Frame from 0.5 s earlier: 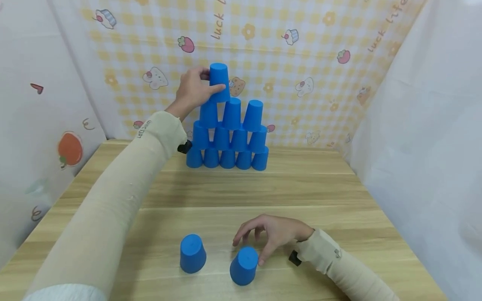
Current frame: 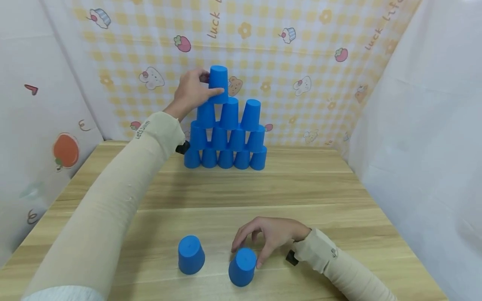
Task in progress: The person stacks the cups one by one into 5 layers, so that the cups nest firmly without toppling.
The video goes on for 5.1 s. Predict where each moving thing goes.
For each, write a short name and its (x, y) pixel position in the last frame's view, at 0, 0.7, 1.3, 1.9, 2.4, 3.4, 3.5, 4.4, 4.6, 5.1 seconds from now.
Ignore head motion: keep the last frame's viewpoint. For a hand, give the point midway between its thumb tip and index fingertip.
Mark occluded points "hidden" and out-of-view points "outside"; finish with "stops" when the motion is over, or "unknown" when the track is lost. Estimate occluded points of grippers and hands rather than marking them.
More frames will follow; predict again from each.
blue plastic cup: (242, 268) (241, 263) (239, 229) (242, 205) (245, 192) (246, 175) (246, 174) (246, 164) (246, 161) (248, 147)
blue plastic cup: (191, 255) (191, 255) (191, 255) (191, 255) (192, 255) (216, 208) (218, 203) (215, 171) (215, 166) (216, 156)
left hand: (213, 79) (197, 99) (205, 169) (191, 239) (191, 255) (215, 202) (216, 198) (215, 163) (214, 157) (215, 147)
right hand: (242, 260) (240, 257) (239, 221) (242, 196) (246, 183) (246, 166) (246, 165) (245, 154) (246, 151) (250, 136)

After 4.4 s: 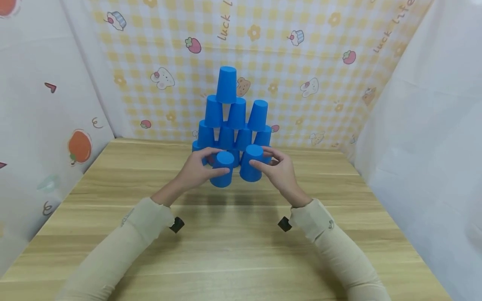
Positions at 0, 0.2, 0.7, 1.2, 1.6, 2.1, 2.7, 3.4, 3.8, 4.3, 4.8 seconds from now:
blue plastic cup: (252, 163) (252, 159) (255, 146) (259, 127) (258, 109) (255, 91) (251, 87) stops
blue plastic cup: (222, 169) (222, 165) (223, 155) (224, 149) (228, 149) (229, 143) (233, 128) (240, 72) (242, 50) (242, 47) (241, 52)
left hand: (223, 161) (222, 156) (222, 145) (222, 138) (227, 136) (227, 130) (232, 112) (239, 51) (241, 28) (239, 25) (239, 33)
right hand: (252, 154) (253, 150) (257, 135) (260, 115) (260, 96) (256, 76) (251, 73) (253, 76) (257, 78) (262, 91) (264, 98)

